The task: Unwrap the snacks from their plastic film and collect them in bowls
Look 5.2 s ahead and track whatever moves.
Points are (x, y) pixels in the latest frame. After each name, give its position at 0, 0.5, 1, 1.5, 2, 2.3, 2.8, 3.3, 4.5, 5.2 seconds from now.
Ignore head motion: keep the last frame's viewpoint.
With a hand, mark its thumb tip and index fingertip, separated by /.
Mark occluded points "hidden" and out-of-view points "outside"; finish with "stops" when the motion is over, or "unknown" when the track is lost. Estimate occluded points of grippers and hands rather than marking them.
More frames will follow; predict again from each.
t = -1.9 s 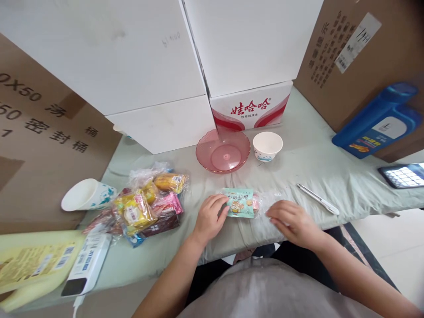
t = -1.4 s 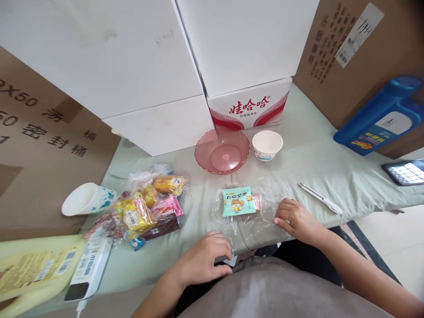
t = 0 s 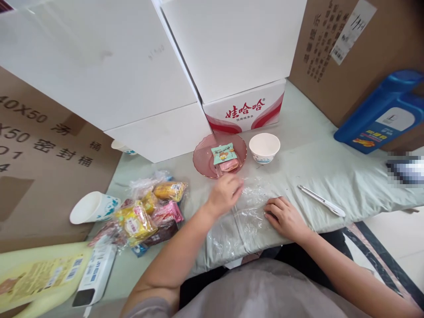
clear plastic film: (240, 223) (244, 222) (238, 220) (249, 217) (246, 209) (245, 204) (249, 203) (249, 205) (250, 202) (263, 227)
left hand: (242, 185)/(244, 181) (212, 198)/(206, 191) (199, 194)/(196, 193) (215, 261)/(225, 255) (210, 213)/(212, 212) (214, 203)/(209, 193) (248, 217)/(248, 197) (218, 238)/(222, 233) (250, 220)/(247, 198) (277, 265)/(279, 238)
right hand: (266, 212)/(263, 210) (268, 208)/(265, 203) (247, 207)/(245, 187) (296, 252)/(281, 239) (288, 202)/(282, 200) (277, 192)/(277, 182) (251, 214)/(248, 193) (291, 220)/(284, 213) (254, 226)/(250, 199) (299, 257)/(289, 260)

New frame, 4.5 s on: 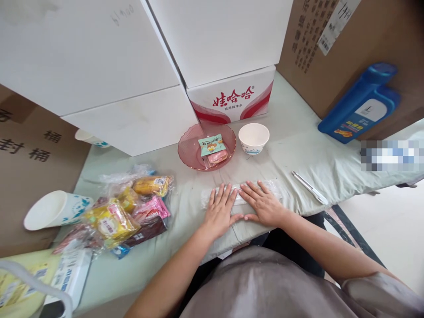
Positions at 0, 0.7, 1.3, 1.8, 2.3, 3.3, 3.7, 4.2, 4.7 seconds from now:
clear plastic film: (240, 193) (252, 217) (241, 198) (239, 201) (242, 206) (244, 213) (241, 205) (245, 198) (245, 174)
left hand: (240, 211)/(236, 190) (267, 251)/(269, 225) (242, 224)/(233, 203) (255, 236)/(257, 218) (239, 203)/(239, 202) (241, 209)/(245, 204) (234, 206)/(241, 190) (239, 204)/(240, 194) (236, 205)/(238, 191)
right hand: (244, 217)/(240, 190) (287, 241)/(278, 245) (240, 189)/(235, 178) (239, 187)/(235, 178) (238, 187)/(235, 179) (254, 237)/(247, 235) (244, 198)/(241, 198) (249, 182)/(250, 181) (251, 176)/(245, 179)

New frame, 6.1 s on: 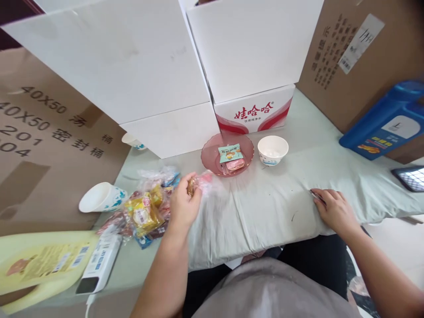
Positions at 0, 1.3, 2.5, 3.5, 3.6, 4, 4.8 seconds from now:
orange and pink snack packets: (198, 183) (240, 203) (245, 202) (238, 201) (235, 199) (202, 179) (217, 162)
clear plastic film: (209, 185) (256, 205) (245, 227) (239, 226) (238, 227) (236, 218) (234, 219)
left hand: (199, 187)/(196, 173) (204, 196)/(211, 195) (238, 214)/(247, 202) (238, 213)/(236, 193) (233, 207)/(234, 196) (195, 175)/(199, 179) (211, 156)/(208, 147)
right hand: (316, 198)/(311, 191) (275, 220)/(266, 215) (263, 206)/(255, 201) (260, 205)/(255, 192) (259, 206)/(255, 193) (259, 207)/(254, 194) (260, 208)/(255, 196)

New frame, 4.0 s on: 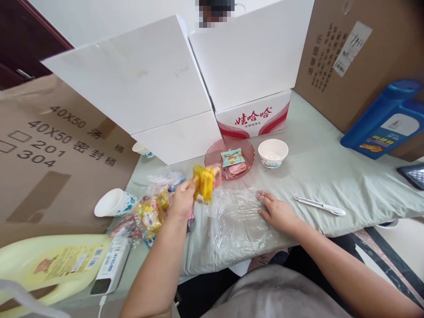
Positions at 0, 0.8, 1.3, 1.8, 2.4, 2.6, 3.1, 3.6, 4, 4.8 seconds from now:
orange and pink snack packets: (205, 182) (219, 166) stops
clear plastic film: (238, 221) (237, 221) (251, 216) (262, 212) (257, 225) (249, 219) (248, 214) (252, 213) (253, 212) (250, 208)
left hand: (198, 178)/(202, 183) (213, 161)/(210, 152) (237, 218)/(231, 197) (225, 254)/(230, 256) (223, 250)/(228, 255) (214, 223)/(217, 223) (213, 204)/(208, 198) (229, 217)/(222, 199) (222, 239)/(227, 238) (234, 210)/(236, 202)
right hand: (262, 209)/(256, 196) (262, 210)/(257, 198) (269, 202)/(273, 180) (297, 243)/(287, 235) (294, 240)/(291, 241) (284, 217)/(283, 213) (277, 193)/(277, 185) (275, 209)/(275, 191) (295, 227)/(289, 225) (267, 210)/(263, 198)

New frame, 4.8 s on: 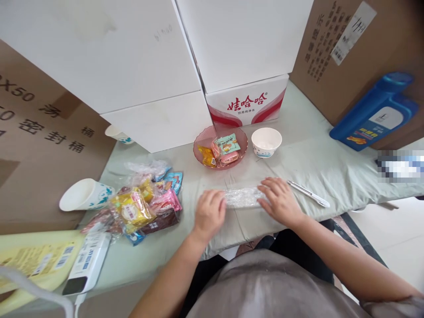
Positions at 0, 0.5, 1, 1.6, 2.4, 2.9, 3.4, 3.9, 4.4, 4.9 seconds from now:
white utility knife: (309, 194) (309, 194) (309, 194) (309, 194) (309, 194) (309, 194) (309, 194) (309, 194) (299, 187) (264, 195)
clear plastic film: (242, 198) (246, 209) (243, 200) (241, 197) (244, 202) (243, 196) (256, 151) hidden hidden hidden
yellow snack packet: (132, 209) (132, 209) (132, 209) (132, 209) (132, 209) (132, 209) (132, 209) (132, 209) (153, 202) (243, 207)
clear plastic film: (125, 203) (125, 203) (125, 203) (125, 203) (125, 203) (125, 203) (125, 203) (125, 203) (143, 196) (254, 209)
left hand: (225, 201)/(227, 192) (229, 215)/(231, 204) (247, 234)/(239, 204) (238, 201)/(238, 200) (242, 212)/(247, 195) (239, 204)/(241, 195) (235, 204)/(232, 189) (199, 204)/(199, 193) (163, 208)/(147, 206) (241, 220)/(242, 213)
right hand: (259, 200)/(256, 188) (277, 230)/(271, 214) (252, 194)/(246, 185) (247, 214)/(239, 195) (248, 213)/(248, 214) (246, 184)/(249, 184) (262, 157)/(254, 157) unknown

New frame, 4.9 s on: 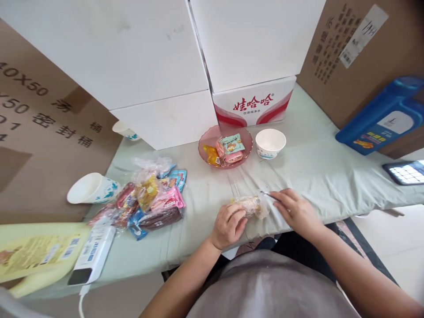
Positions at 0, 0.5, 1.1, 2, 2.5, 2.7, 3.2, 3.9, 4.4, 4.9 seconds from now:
white utility knife: (268, 195) (297, 192) (314, 195) stops
yellow snack packet: (246, 207) (243, 207) (236, 201) (239, 218) (225, 152) (232, 149) stops
clear plastic film: (257, 208) (255, 205) (236, 189) (244, 209) (238, 212) (242, 218) (243, 209) (245, 207) (239, 209) (236, 205)
left hand: (244, 220)/(246, 212) (224, 202)/(226, 200) (221, 206)/(218, 201) (233, 224)/(237, 214) (238, 172)/(234, 160) (246, 208)/(249, 198) (224, 221)/(227, 204) (215, 231)/(212, 233) (214, 215)/(206, 218) (206, 205)/(200, 203)
right hand: (276, 203)/(269, 195) (297, 192)/(294, 187) (251, 195)/(247, 189) (253, 197)/(249, 196) (253, 198)/(249, 197) (254, 198)/(251, 193) (267, 202)/(262, 189) (276, 227)/(273, 216) (264, 198)/(264, 198) (265, 188)/(261, 189)

